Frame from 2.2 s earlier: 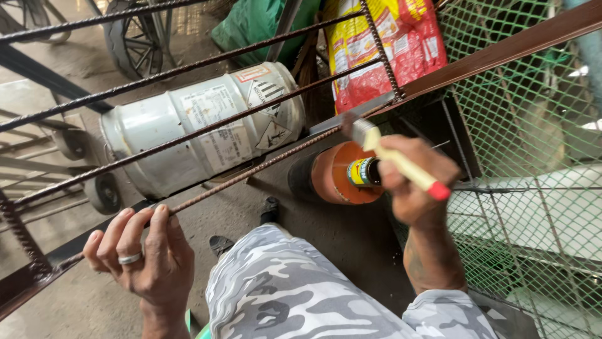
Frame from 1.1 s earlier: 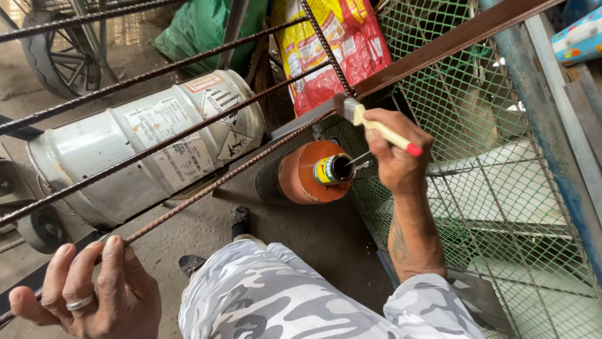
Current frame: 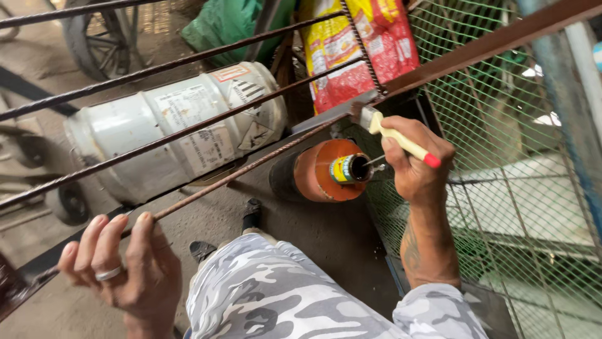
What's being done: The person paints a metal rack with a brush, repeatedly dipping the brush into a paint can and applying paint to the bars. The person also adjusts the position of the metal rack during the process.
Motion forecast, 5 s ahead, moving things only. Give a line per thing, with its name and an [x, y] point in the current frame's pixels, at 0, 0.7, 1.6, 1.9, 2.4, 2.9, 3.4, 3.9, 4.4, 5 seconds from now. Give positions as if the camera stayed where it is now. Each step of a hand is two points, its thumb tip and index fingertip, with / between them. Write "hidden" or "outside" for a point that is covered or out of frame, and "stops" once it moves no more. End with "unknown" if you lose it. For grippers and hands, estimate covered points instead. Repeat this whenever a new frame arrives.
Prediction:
paintbrush with red-tipped cream handle: [393, 136] [313, 187] [166, 248] [97, 284] [83, 285] [205, 240] [48, 294] [92, 275] [147, 241] [218, 200]
left hand: [155, 224]/[149, 219] [179, 237]/[157, 221] [151, 262]/[133, 256] [145, 271]/[128, 264] [152, 270]/[137, 262] [149, 272]/[132, 265] [151, 273]/[128, 266] [151, 273]/[130, 266] [155, 272]/[136, 264] [163, 267]/[146, 257]
right hand: [387, 131]/[389, 120] [302, 189]/[300, 168] [162, 262]/[154, 239] [83, 311]/[68, 282] [57, 307]/[53, 291] [193, 247]/[187, 229] [29, 326]/[35, 288] [68, 303]/[82, 268] [120, 259]/[133, 229] [193, 209]/[200, 192]

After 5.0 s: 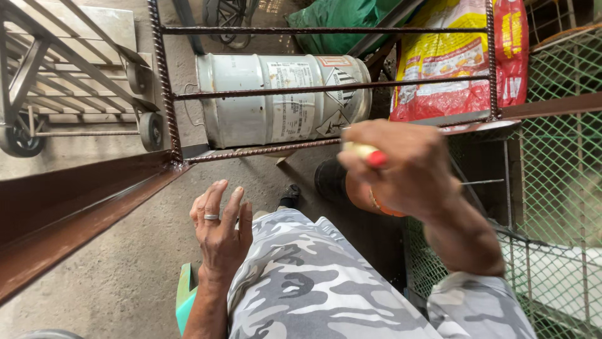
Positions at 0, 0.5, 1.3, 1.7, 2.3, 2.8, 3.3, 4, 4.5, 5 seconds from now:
paintbrush with red-tipped cream handle: [357, 151] [387, 144] [238, 171] [236, 174] [335, 184] [326, 188] [310, 198] [325, 205] [249, 218] [296, 211]
left hand: [248, 206]/[241, 191] [255, 210]/[251, 194] [233, 201]/[214, 184] [233, 198]/[212, 180] [229, 197]/[211, 178] [232, 197]/[214, 178] [232, 199]/[213, 179] [236, 198]/[217, 179] [230, 200]/[211, 183] [235, 200]/[215, 180]
right hand: [335, 151]/[343, 141] [368, 143]/[371, 129] [222, 184]/[216, 161] [215, 185]/[210, 167] [329, 182]/[320, 172] [323, 196]/[308, 184] [312, 213]/[293, 198] [328, 218]/[310, 205] [258, 233]/[235, 223] [299, 229]/[284, 215]

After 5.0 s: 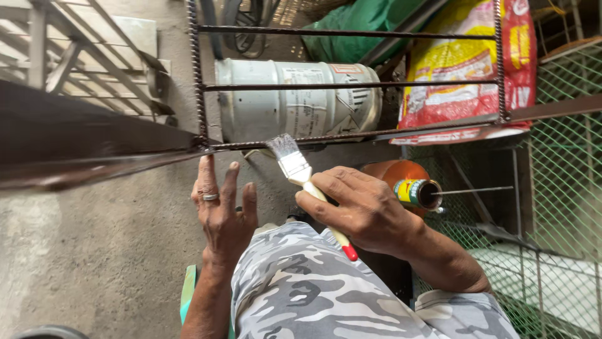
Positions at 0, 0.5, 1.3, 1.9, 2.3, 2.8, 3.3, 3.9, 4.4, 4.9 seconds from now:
paintbrush with red-tipped cream handle: [313, 194] [383, 187] [373, 179] [437, 167] [460, 161] [467, 170] [492, 160] [461, 167] [418, 176] [425, 167]
left hand: [251, 186]/[235, 164] [287, 192]/[278, 170] [299, 192]/[291, 170] [316, 195]/[312, 172] [321, 196]/[319, 170] [331, 194]/[330, 167] [352, 197]/[359, 172] [353, 198]/[361, 172] [338, 199]/[343, 174] [315, 201]/[314, 177]
right hand: [315, 212]/[302, 195] [377, 200]/[369, 182] [370, 197]/[368, 180] [418, 174]/[429, 167] [459, 170]/[456, 154] [460, 179]/[465, 164] [491, 166]/[494, 152] [476, 173]/[456, 161] [415, 185]/[417, 172] [415, 171]/[422, 161]

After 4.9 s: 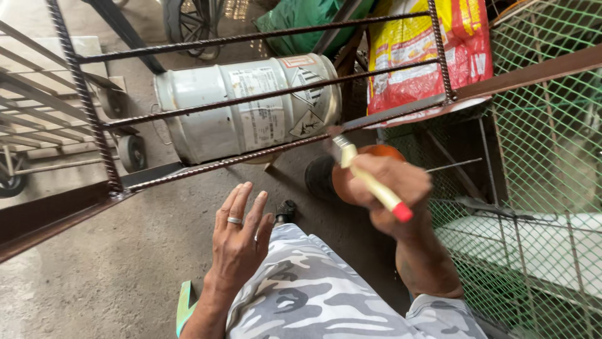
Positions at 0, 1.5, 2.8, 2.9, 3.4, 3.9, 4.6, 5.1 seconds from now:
paintbrush with red-tipped cream handle: [364, 173] [199, 205] [350, 93] [345, 97] [398, 93] [445, 96] [447, 136] [441, 132]
left hand: [269, 216]/[263, 193] [209, 231]/[192, 213] [220, 217]/[207, 199] [230, 214]/[216, 195] [250, 212]/[241, 192] [260, 212]/[256, 194] [290, 206]/[293, 188] [328, 199]/[339, 177]
right hand: [354, 179]/[361, 166] [184, 216]/[176, 197] [333, 93]/[335, 102] [331, 97]/[332, 106] [387, 92]/[389, 98] [428, 93]/[433, 97] [436, 130]/[443, 118] [428, 137]/[436, 123]

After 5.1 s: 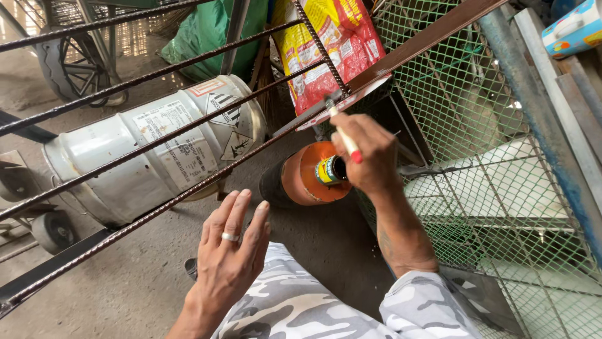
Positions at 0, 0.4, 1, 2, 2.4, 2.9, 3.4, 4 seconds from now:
paintbrush with red-tipped cream handle: [342, 128] [333, 156] [315, 176] [318, 147] [253, 204] [273, 166] [145, 179] [37, 233]
left hand: [264, 227]/[264, 204] [277, 212]/[278, 189] [281, 205]/[286, 186] [240, 217]/[247, 200] [220, 229]/[223, 213] [214, 244]/[211, 227] [203, 264]/[199, 248] [188, 281]/[179, 269]
right hand: [333, 137]/[335, 122] [335, 158]/[328, 151] [319, 185]/[313, 173] [318, 146]/[315, 138] [250, 211]/[248, 197] [261, 166]/[265, 155] [124, 190]/[141, 191] [5, 252]/[36, 255]

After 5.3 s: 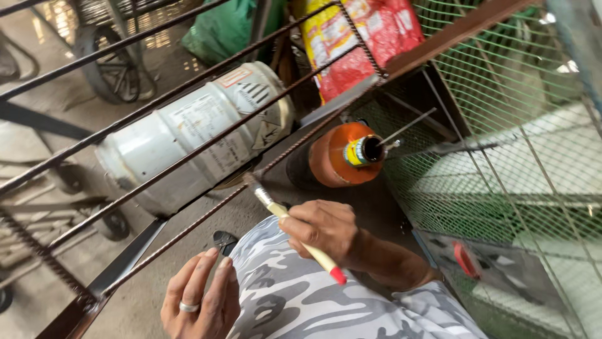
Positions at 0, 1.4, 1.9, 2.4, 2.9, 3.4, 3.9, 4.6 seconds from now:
paintbrush with red-tipped cream handle: [293, 228] [423, 108] [420, 97] [394, 112] [384, 121] [379, 138] [385, 162] [399, 166]
left hand: [227, 263]/[224, 260] [286, 246]/[289, 233] [302, 236]/[309, 220] [304, 236]/[311, 220] [306, 239]/[313, 220] [308, 230]/[316, 212] [307, 197]/[307, 170] [368, 181]/[373, 140]
right hand: [291, 234]/[288, 223] [428, 105]/[417, 101] [410, 90]/[410, 85] [389, 106]/[390, 99] [379, 119]/[381, 113] [374, 139]/[373, 131] [389, 162]/[386, 152] [395, 167]/[396, 161]

